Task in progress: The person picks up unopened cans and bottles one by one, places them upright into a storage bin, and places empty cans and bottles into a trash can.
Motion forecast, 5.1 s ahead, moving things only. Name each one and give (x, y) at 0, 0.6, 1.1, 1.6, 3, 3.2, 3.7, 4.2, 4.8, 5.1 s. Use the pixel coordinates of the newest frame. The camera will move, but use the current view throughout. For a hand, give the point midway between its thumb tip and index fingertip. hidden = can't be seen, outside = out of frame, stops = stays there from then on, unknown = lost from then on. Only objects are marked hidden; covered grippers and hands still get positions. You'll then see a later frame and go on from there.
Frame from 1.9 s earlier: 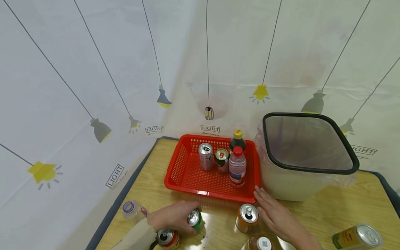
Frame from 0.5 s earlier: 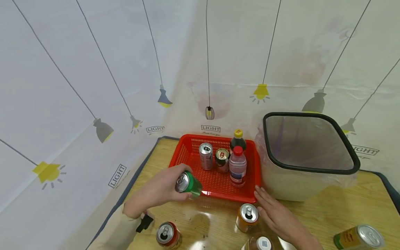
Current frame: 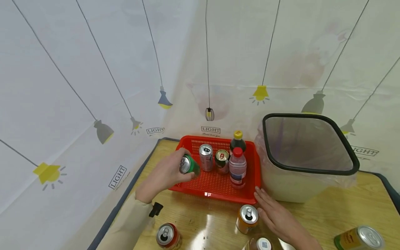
green soda can: (190, 166) (191, 157) stops
left hand: (193, 166) (194, 157) (196, 155) (197, 156) (194, 150) (192, 148) (209, 145) (234, 175) (263, 225) (267, 236)
right hand: (253, 198) (253, 199) (256, 200) (256, 200) (252, 199) (253, 199) (253, 198) (267, 198) (281, 206) (283, 207)

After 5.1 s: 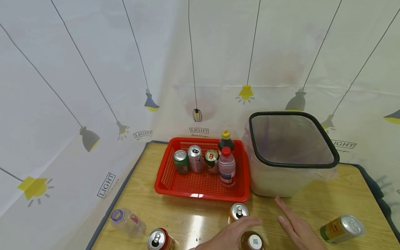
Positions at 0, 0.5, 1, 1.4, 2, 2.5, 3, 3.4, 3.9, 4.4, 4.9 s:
amber drink bottle with white cap: (252, 242) (254, 243) (256, 241) (231, 210) (206, 171) (210, 166) (210, 170) stops
left hand: (257, 232) (261, 237) (264, 238) (243, 205) (217, 158) (217, 154) (217, 160) (219, 162) (218, 158) (212, 160) (203, 152)
right hand: (272, 202) (271, 202) (269, 202) (253, 203) (240, 202) stops

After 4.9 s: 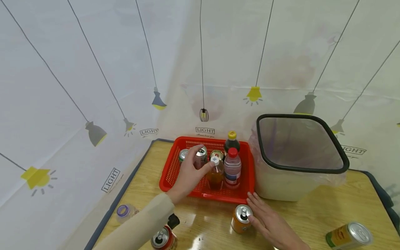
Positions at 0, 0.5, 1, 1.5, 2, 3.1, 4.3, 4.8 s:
slim yellow and green can: (348, 235) (348, 235) (348, 235) (348, 235) (345, 235) (277, 223) (280, 223) (283, 226)
left hand: (209, 152) (208, 160) (217, 171) (225, 179) (237, 188) (259, 204) (283, 218) (285, 223)
right hand: (245, 204) (263, 203) (331, 199) (355, 214) (325, 221) (266, 215) (315, 219) (312, 218)

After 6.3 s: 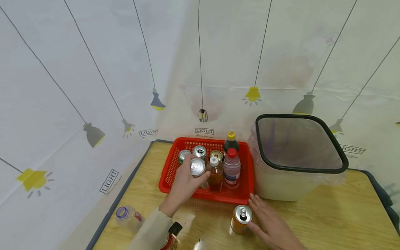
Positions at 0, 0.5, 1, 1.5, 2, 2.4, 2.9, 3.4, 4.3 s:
left hand: (205, 165) (200, 164) (203, 168) (204, 168) (204, 167) (200, 168) (204, 166) (238, 158) (263, 151)
right hand: (245, 207) (245, 208) (245, 207) (245, 207) (245, 207) (245, 207) (253, 207) (253, 209) (247, 212)

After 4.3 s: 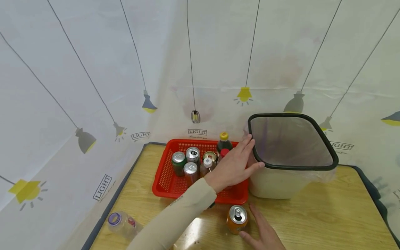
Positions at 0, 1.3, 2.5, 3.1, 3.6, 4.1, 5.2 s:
orange soda can: (236, 219) (244, 220) (296, 217) (329, 162) (295, 142) (287, 146) hidden
left hand: (255, 151) (210, 164) (260, 151) stops
right hand: (242, 212) (238, 211) (290, 207) (320, 154) (288, 138) (282, 143) (319, 148)

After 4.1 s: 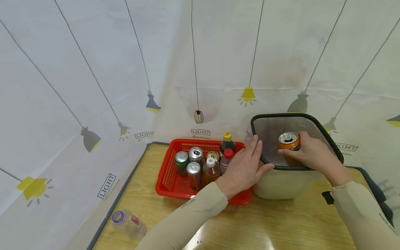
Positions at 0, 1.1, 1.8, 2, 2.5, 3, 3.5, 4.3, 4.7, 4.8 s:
left hand: (265, 152) (264, 151) (263, 149) (258, 147) (219, 142) (185, 145) (150, 156) (116, 188) (127, 202) (131, 203)
right hand: (285, 144) (323, 148) stops

